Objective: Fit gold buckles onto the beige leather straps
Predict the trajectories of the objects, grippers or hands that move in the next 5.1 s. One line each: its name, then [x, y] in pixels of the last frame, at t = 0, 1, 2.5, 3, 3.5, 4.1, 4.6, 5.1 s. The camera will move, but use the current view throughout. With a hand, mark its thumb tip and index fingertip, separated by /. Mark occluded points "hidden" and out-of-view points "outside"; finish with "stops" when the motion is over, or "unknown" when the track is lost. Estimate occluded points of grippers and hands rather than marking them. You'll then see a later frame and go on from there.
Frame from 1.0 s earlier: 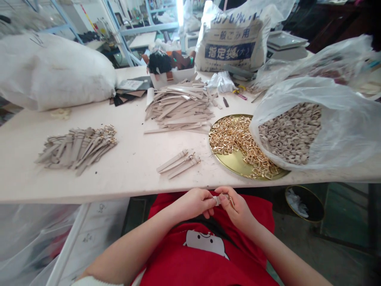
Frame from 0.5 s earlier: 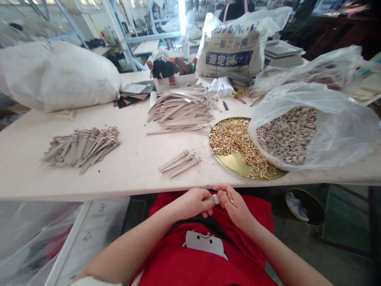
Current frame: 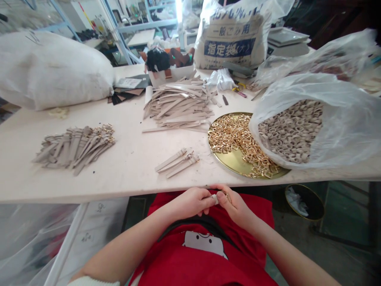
beige leather strap with gold buckle: [214, 199] [184, 165] hidden hidden hidden hidden hidden hidden
beige leather strap: hidden hidden [168, 137] [219, 154] [209, 164] [204, 166] [199, 168] [206, 162]
small beige leather loop: hidden hidden hidden hidden hidden [232, 145] [223, 148] [214, 157]
left hand: [217, 200]/[210, 213] [177, 167]/[178, 157] [162, 141]/[161, 142] [220, 157]/[214, 159] [221, 157]/[224, 150] [210, 153]/[219, 153] [205, 165]/[214, 166] [204, 163]/[206, 172]
right hand: [219, 194]/[211, 189] [197, 167]/[196, 158] [196, 165]/[191, 164] [252, 145]/[247, 143] [269, 141]/[271, 144] [232, 140]/[233, 148] [224, 146]/[223, 149] [215, 157]/[214, 155]

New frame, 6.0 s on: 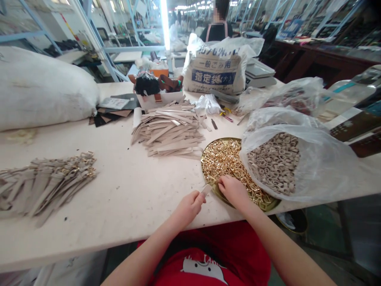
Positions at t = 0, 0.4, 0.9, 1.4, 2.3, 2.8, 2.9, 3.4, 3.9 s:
beige leather strap: [201, 195] [203, 204] [200, 224] [197, 227] [201, 220] [205, 222] stops
gold buckle: hidden [216, 197] [214, 203] [211, 206] [210, 215] [211, 214] [210, 214] [209, 216] [208, 218]
left hand: [204, 194]/[204, 204] [214, 201]/[211, 204] [213, 206]/[210, 213] [208, 206]/[209, 213] [213, 215]/[210, 220] [214, 217]/[211, 224] [213, 216]/[211, 223] [213, 218]/[210, 225] [213, 219]/[208, 225]
right hand: [221, 183]/[220, 186] [214, 204]/[217, 204] [217, 211]/[212, 208] [215, 209]/[214, 205] [214, 207]/[213, 212] [214, 215]/[211, 212] [213, 216]/[215, 214] [217, 212]/[216, 213] [211, 224]/[209, 218]

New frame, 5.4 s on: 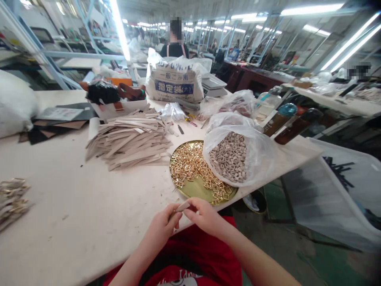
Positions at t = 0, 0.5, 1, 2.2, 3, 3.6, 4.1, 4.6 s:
beige leather strap: [177, 210] [179, 205] [178, 211] [176, 221] [175, 234] [175, 234] [175, 229] [179, 232]
gold buckle: hidden hidden hidden [173, 219] [173, 229] [174, 229] [187, 216] [189, 221]
small beige leather loop: hidden hidden [186, 202] [182, 221] [181, 233] [178, 232] [178, 228] [181, 229]
left hand: [180, 213]/[180, 210] [184, 203]/[182, 212] [179, 212]/[180, 222] [178, 220]/[174, 221] [177, 238]/[177, 231] [178, 238]/[176, 230] [181, 241]/[180, 225] [179, 234]/[179, 236]
right hand: [187, 208]/[185, 209] [224, 163]/[223, 164] [190, 201]/[191, 200] [181, 217]/[179, 221] [180, 234]/[176, 233] [179, 233]/[183, 235] [180, 222]/[182, 214] [184, 224]/[185, 221]

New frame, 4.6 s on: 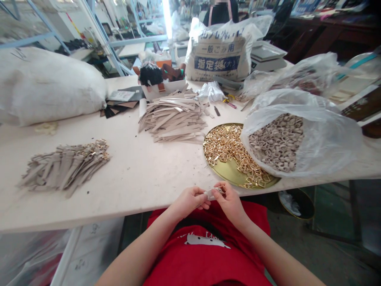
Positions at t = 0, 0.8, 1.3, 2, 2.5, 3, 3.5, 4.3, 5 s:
beige leather strap: [208, 195] [209, 205] [208, 203] [204, 201] [206, 203] [205, 201] [185, 174] [179, 174] [179, 174]
beige leather strap: hidden hidden hidden hidden hidden hidden hidden [186, 156] [204, 200]
gold buckle: [219, 190] [222, 200] [221, 201] [221, 199] [222, 202] [218, 201] [197, 172] stops
small beige leather loop: [211, 194] [212, 204] [211, 202] [209, 200] [211, 203] [209, 201] [192, 173] hidden hidden
left hand: [209, 196]/[208, 199] [214, 206]/[213, 212] [212, 205]/[214, 205] [203, 205]/[203, 210] [210, 206]/[203, 216] [209, 203]/[205, 213] [188, 171]/[183, 174] [190, 156]/[190, 159] [215, 188]/[219, 182]
right hand: [214, 190]/[215, 189] [216, 204]/[216, 206] [214, 203]/[212, 201] [213, 200]/[215, 203] [214, 201]/[215, 205] [212, 200]/[208, 192] [200, 173]/[200, 169] [215, 171]/[209, 172] [263, 152]/[261, 154]

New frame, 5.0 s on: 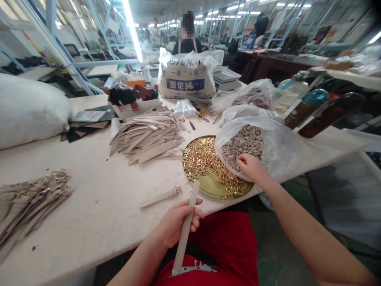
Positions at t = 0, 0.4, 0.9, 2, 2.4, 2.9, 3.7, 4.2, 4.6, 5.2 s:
beige leather strap: [186, 227] [189, 216] [189, 225] [186, 229] [188, 218] [190, 214] [170, 212] [168, 222] [172, 215] [179, 208]
small beige leather loop: hidden hidden [214, 185] [208, 197] [203, 205] [195, 211] [178, 198] [177, 203] hidden hidden
gold buckle: hidden hidden hidden hidden hidden hidden hidden hidden [186, 201] [193, 193]
left hand: [196, 210]/[201, 202] [194, 204]/[199, 193] [193, 201]/[203, 202] [194, 215]/[192, 222] [190, 217]/[189, 224] [191, 210]/[191, 219] [179, 200]/[178, 203] [178, 204]/[179, 209] [184, 200]/[184, 202] [184, 202]/[186, 210]
right hand: [236, 163]/[235, 164] [243, 166]/[239, 165] [215, 186]/[214, 184] [210, 195]/[211, 196] [203, 205]/[202, 201] [197, 206]/[196, 204] [198, 169]/[196, 170] [198, 169]/[196, 171] [187, 204]/[187, 204] [196, 194]/[196, 190]

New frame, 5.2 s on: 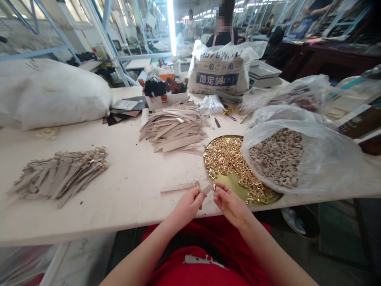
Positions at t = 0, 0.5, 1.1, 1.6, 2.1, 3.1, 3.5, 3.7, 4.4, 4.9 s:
beige leather strap: [198, 199] [205, 200] [203, 208] [205, 209] [206, 197] [202, 206] [203, 199] [208, 193] [207, 194] [208, 201]
gold buckle: [214, 188] [214, 192] [208, 201] hidden hidden hidden hidden hidden hidden hidden
small beige leather loop: hidden hidden hidden hidden hidden hidden [241, 174] [222, 188] [214, 190] hidden
left hand: [205, 193]/[205, 202] [210, 199]/[208, 208] [213, 203]/[207, 211] [213, 210]/[207, 216] [214, 199]/[210, 204] [218, 196]/[211, 203] [215, 188]/[211, 196] [216, 189]/[213, 197] [210, 195]/[212, 189] [210, 202]/[205, 197]
right hand: [217, 188]/[217, 185] [216, 191]/[217, 193] [216, 197]/[215, 203] [211, 205]/[214, 208] [241, 178]/[237, 180] [259, 161]/[258, 160] [242, 174]/[238, 179] [222, 188]/[221, 193] [217, 188]/[216, 192] [217, 198]/[215, 199]

